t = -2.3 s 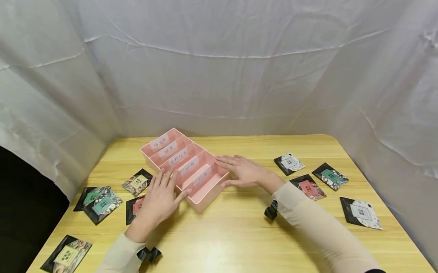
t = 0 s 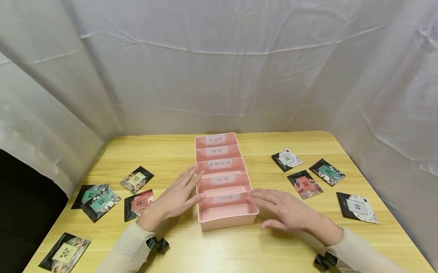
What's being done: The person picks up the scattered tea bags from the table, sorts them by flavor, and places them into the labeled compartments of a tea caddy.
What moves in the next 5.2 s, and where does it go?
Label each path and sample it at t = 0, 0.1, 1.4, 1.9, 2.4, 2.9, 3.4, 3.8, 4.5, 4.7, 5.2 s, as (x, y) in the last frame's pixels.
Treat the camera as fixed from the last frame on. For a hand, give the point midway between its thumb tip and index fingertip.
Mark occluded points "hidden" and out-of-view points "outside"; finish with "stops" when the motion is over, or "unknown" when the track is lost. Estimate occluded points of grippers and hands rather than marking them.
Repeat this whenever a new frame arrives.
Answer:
pink tea caddy with labeled compartments: (224, 180) (224, 181) (235, 185) (237, 188) stops
red and black tea bag: (305, 184) (305, 184) (305, 184) (305, 184) (305, 184) (305, 184) (305, 184) (303, 185) (301, 183) (297, 182) (293, 184)
right hand: (256, 210) (255, 203) (258, 183) (262, 184) (287, 171) (298, 167) (304, 175) (309, 181) (307, 182) (304, 182) (303, 185)

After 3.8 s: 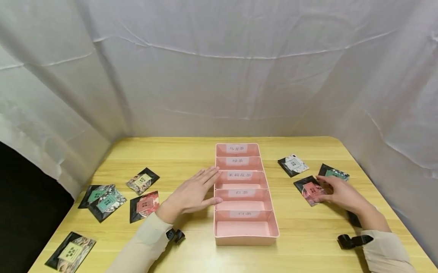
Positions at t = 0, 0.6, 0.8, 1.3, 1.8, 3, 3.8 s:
red and black tea bag: (311, 190) (308, 189) (304, 187) (301, 190) (298, 187) (296, 176) (278, 168)
right hand: (316, 187) (313, 188) (311, 188) (310, 190) (310, 187) (304, 168) (282, 152)

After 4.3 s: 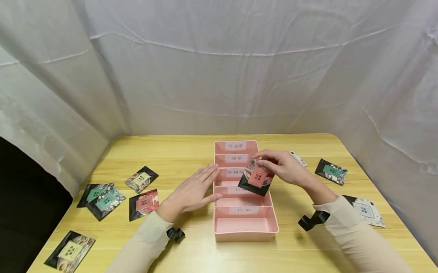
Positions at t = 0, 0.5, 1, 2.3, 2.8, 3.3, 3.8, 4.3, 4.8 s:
red and black tea bag: (257, 177) (241, 192) (234, 200) (230, 200) stops
white and black tea bag: (299, 159) (299, 159) (299, 159) (299, 159) (299, 159) (299, 159) (299, 159) (290, 162) (290, 163)
right hand: (257, 161) (240, 174) (229, 188) (248, 175) (267, 161) (282, 154) (291, 154) (294, 157) (296, 159)

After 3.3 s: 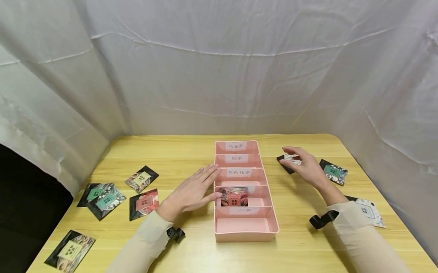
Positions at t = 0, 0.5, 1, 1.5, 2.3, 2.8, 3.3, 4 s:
white and black tea bag: (290, 162) (290, 162) (290, 162) (291, 162) (291, 163) (290, 163) (288, 161) (278, 160)
right hand: (283, 154) (292, 154) (294, 157) (296, 159) (296, 158) (298, 156) (296, 153) (287, 152)

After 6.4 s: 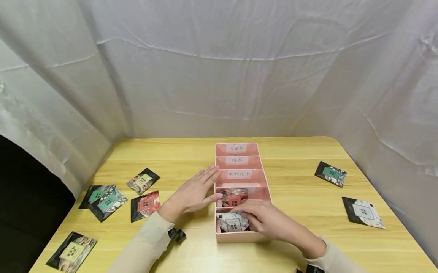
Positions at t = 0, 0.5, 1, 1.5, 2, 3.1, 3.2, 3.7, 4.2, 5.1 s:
right hand: (238, 213) (241, 218) (241, 217) (253, 198) (277, 174) (310, 162) (314, 161) (331, 161) (337, 167) (335, 174)

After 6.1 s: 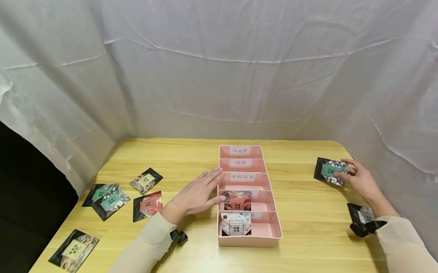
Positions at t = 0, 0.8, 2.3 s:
green and black tea bag: (331, 171) (316, 162) (268, 162)
right hand: (339, 165) (327, 155) (272, 150)

